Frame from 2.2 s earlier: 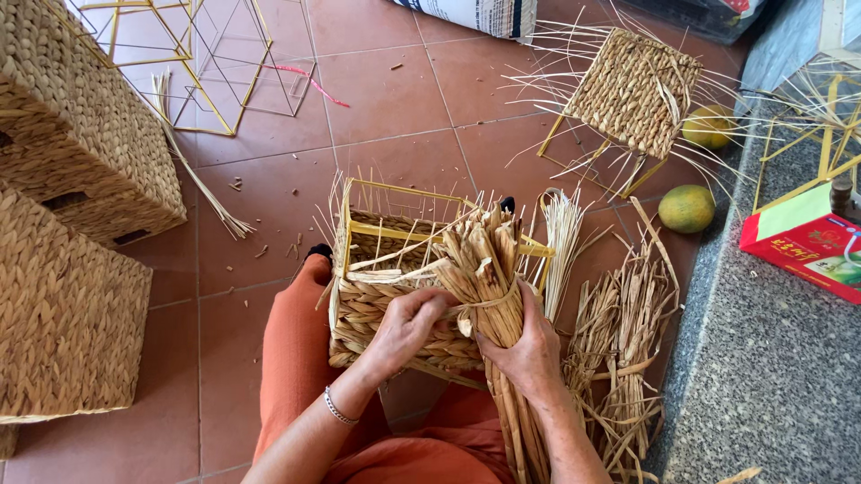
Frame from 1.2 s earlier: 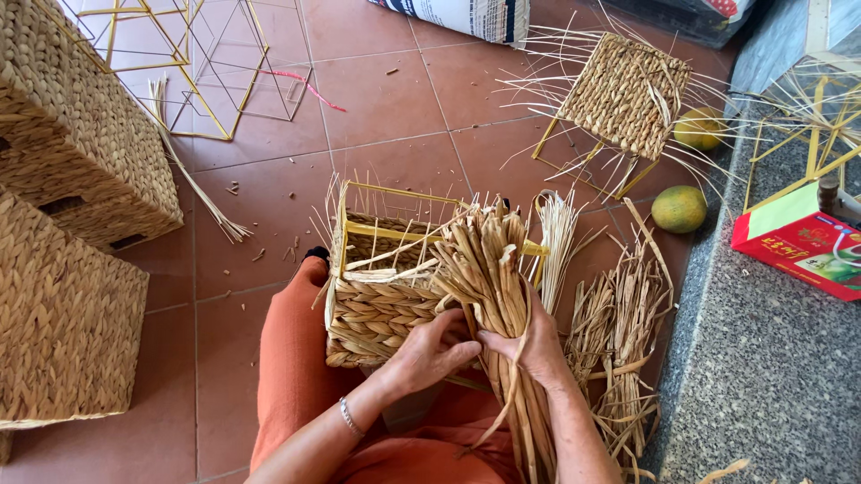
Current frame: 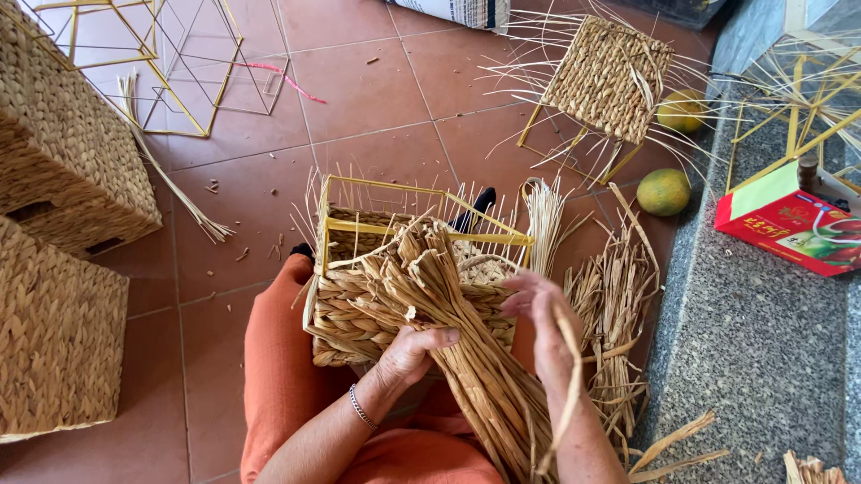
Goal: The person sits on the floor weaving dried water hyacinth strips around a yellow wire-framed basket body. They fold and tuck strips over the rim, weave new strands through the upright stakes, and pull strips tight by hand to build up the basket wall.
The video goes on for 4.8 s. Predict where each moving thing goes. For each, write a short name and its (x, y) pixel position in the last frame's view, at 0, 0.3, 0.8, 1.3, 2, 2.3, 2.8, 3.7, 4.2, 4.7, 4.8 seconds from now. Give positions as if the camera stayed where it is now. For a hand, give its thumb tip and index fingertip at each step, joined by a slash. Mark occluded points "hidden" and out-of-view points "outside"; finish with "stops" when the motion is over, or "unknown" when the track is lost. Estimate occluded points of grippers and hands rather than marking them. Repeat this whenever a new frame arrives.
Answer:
thick bundle of dried hyacinth stalks: (464, 350) (463, 351) (487, 361) (505, 359) (534, 331) (538, 331) (534, 337) (577, 340) (667, 366) outside outside
thin hyacinth binding strip: (574, 370) (664, 305) (704, 352) hidden hidden hidden hidden hidden hidden hidden hidden
pair of long hyacinth strips: hidden hidden hidden hidden (466, 314) (469, 329) (477, 306) (490, 326) (484, 354) stops
left hand: (452, 336)/(465, 313) (445, 341)/(456, 315) (452, 345)/(463, 317) (481, 338)/(487, 314) (490, 314)/(475, 291) (473, 306)/(489, 303) (492, 303)/(500, 288) (446, 281)/(445, 278) (460, 329)/(459, 317) (462, 323)/(459, 312) (459, 321)/(458, 309)
right hand: (543, 295)/(518, 275) (677, 291)/(643, 268) (738, 360)/(693, 334) (464, 417)/(525, 311) (519, 348)/(514, 319) (524, 351)/(515, 318) (519, 367)/(513, 317) (554, 360)/(555, 323) (638, 376)/(647, 342) outside outside

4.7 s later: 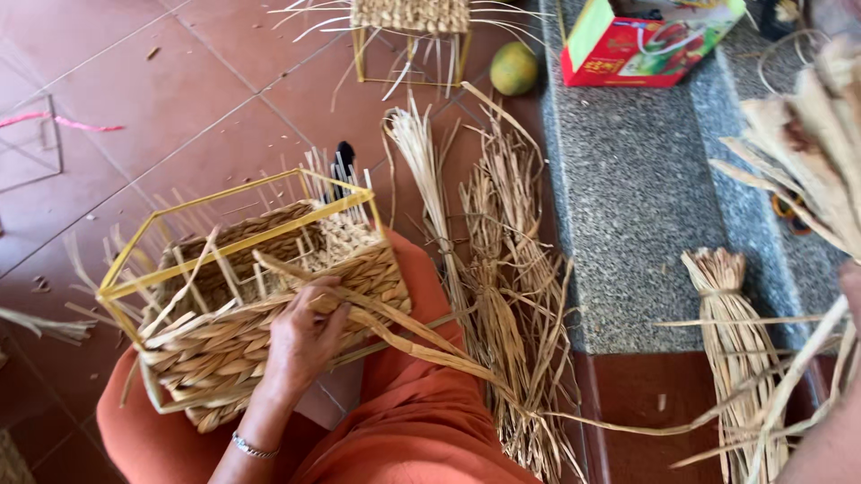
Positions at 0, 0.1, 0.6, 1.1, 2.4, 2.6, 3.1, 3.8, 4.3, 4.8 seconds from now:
partly woven basket with yellow wire frame: (262, 298) (262, 298) (262, 298) (262, 298) (275, 282) (278, 280) (285, 280) (271, 289) (257, 295) (269, 286)
thick bundle of dried hyacinth stalks: (827, 202) (821, 236) (645, 334) (463, 325) stops
pair of long hyacinth strips: (383, 323) (388, 326) (378, 321) (380, 314) (253, 308) (251, 310) (284, 305) (258, 303) (247, 308) (263, 295)
left hand: (346, 307)/(337, 298) (344, 306)/(337, 296) (335, 312)/(327, 298) (368, 326)/(363, 313) (214, 313)/(228, 292) (212, 316)/(228, 300) (226, 319)/(235, 313) (212, 326)/(186, 306) (236, 328)/(230, 302) (219, 328)/(216, 314)
right hand: (805, 248)/outside (781, 243)/outside (584, 316)/(641, 282) (424, 322)/(417, 296) (255, 299)/(261, 297) (253, 311)/(259, 305) (256, 388)/(252, 363) (284, 293)/(287, 282) (248, 311)/(250, 298) (289, 256)/(296, 252)

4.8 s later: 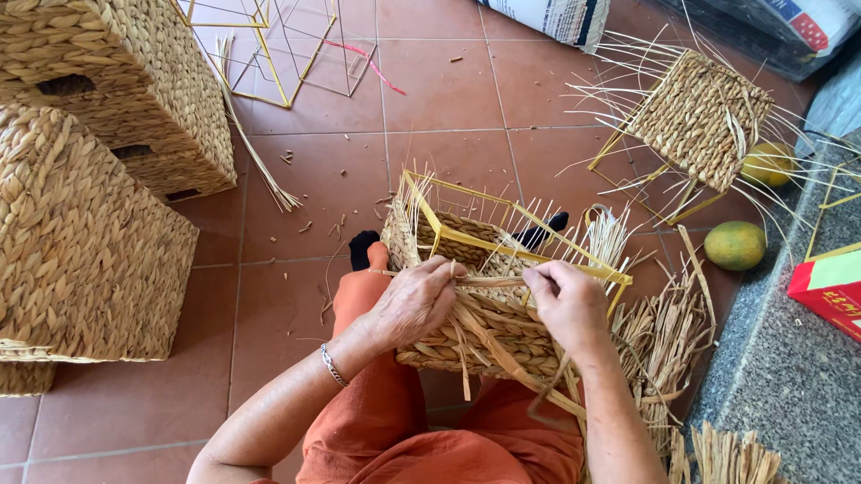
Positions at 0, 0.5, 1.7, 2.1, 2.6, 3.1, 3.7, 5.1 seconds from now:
pair of long hyacinth strips: (490, 289) (472, 297) (471, 320) (505, 333) (538, 260) (514, 259) (508, 309) (521, 315)
left hand: (452, 290)/(458, 278) (457, 292)/(457, 272) (443, 300)/(461, 280) (446, 315)/(460, 299) (460, 281)/(454, 267) (454, 278)/(445, 265) (462, 310)/(473, 282) (456, 307)/(486, 278)
right hand: (524, 274)/(527, 275) (478, 293)/(495, 287) (467, 341)/(474, 314) (529, 367)/(526, 334) (626, 380)/(646, 367) (478, 285)/(472, 275) (484, 301)/(489, 283) (521, 330)/(529, 318)

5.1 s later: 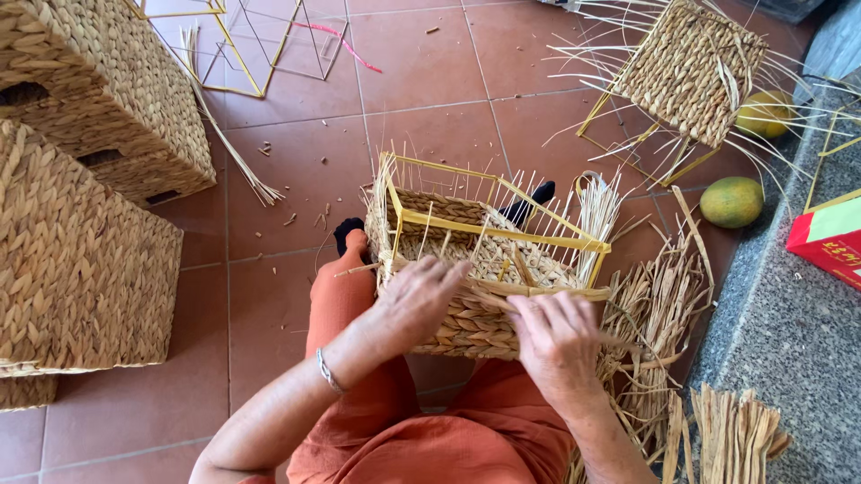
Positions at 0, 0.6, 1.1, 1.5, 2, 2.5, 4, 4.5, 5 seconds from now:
partly woven basket with yellow wire frame: (482, 262) (482, 264) (484, 262) (483, 261) (470, 260) stops
pair of long hyacinth strips: (504, 293) (476, 242) (512, 272) (480, 277) (473, 300) (471, 298) (479, 295) (489, 295) (491, 281)
left hand: (438, 290)/(465, 258) (450, 267)/(447, 252) (459, 297)/(469, 276) (443, 301)/(456, 285) (428, 262)/(432, 259) (424, 265)/(421, 256) (437, 260)/(436, 242) (435, 284)/(453, 262) (436, 295)/(456, 262)
right hand: (506, 308)/(513, 296) (478, 235)/(488, 220) (468, 301)/(470, 297) (475, 280)/(497, 270) (487, 307)/(503, 306) (502, 294)/(515, 289) (469, 288)/(484, 281) (475, 325)/(483, 304) (495, 284)/(502, 272)

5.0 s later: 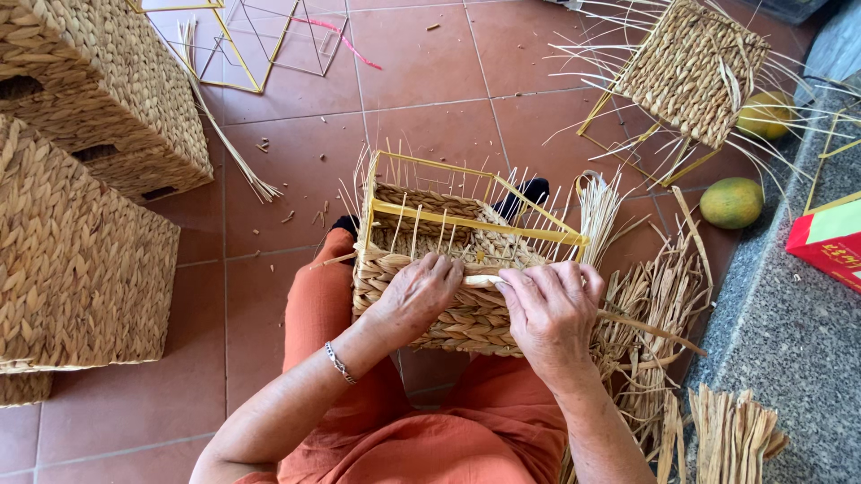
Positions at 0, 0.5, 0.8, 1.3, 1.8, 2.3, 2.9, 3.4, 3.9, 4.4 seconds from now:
partly woven basket with yellow wire frame: (464, 258) (466, 258) (466, 259) (465, 258) (464, 260) (463, 259) (461, 260) (444, 264) (452, 262) (456, 256)
pair of long hyacinth strips: (491, 281) (506, 266) (511, 274) (512, 286) (477, 287) (469, 283) (514, 308) (501, 315) (501, 322) (513, 337)
left hand: (436, 295)/(456, 262) (443, 265)/(445, 255) (444, 260)/(447, 248) (448, 287)/(459, 260) (456, 280)/(458, 267) (438, 288)/(440, 281) (447, 262)/(441, 257) (430, 265)/(423, 255) (437, 268)/(430, 254) (441, 282)/(438, 277)
right hand: (495, 285)/(502, 273) (470, 296)/(477, 282) (461, 272)/(469, 256) (463, 291)/(465, 287) (472, 284)/(489, 256) (467, 275)/(484, 269) (573, 326)/(573, 315) (563, 356)/(576, 340) (561, 401)/(558, 378) (548, 321)/(553, 312)

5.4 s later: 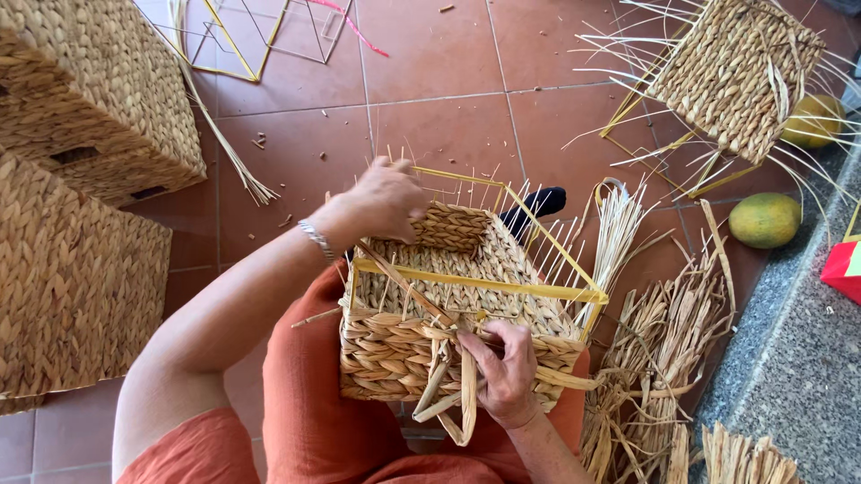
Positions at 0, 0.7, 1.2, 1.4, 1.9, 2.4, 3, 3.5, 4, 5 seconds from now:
partly woven basket with yellow wire frame: (464, 293) (460, 289) (459, 289) (457, 289) (457, 287) (454, 289) (452, 291) (454, 294) (442, 300) (447, 308)
pair of long hyacinth strips: (451, 350) (458, 330) (436, 280) (430, 275) (445, 305) (471, 319) (490, 346) (489, 344) (487, 325) (499, 293)
left hand: (407, 244)/(411, 226) (429, 276)/(421, 271) (399, 196)/(393, 193) (402, 180)/(395, 170) (422, 285)/(420, 278) (481, 324)/(462, 327) (493, 326)/(508, 324) (479, 222)/(478, 224) (467, 309)/(475, 290) (385, 327)/(397, 294)
right hand: (453, 347)/(463, 328) (458, 356)/(464, 339) (450, 364)/(459, 338) (450, 347)/(458, 324) (451, 343)/(459, 322) (449, 347)/(461, 337) (519, 335)/(527, 309) (501, 345)/(510, 330) (492, 334)/(497, 323) (462, 292)/(461, 299)

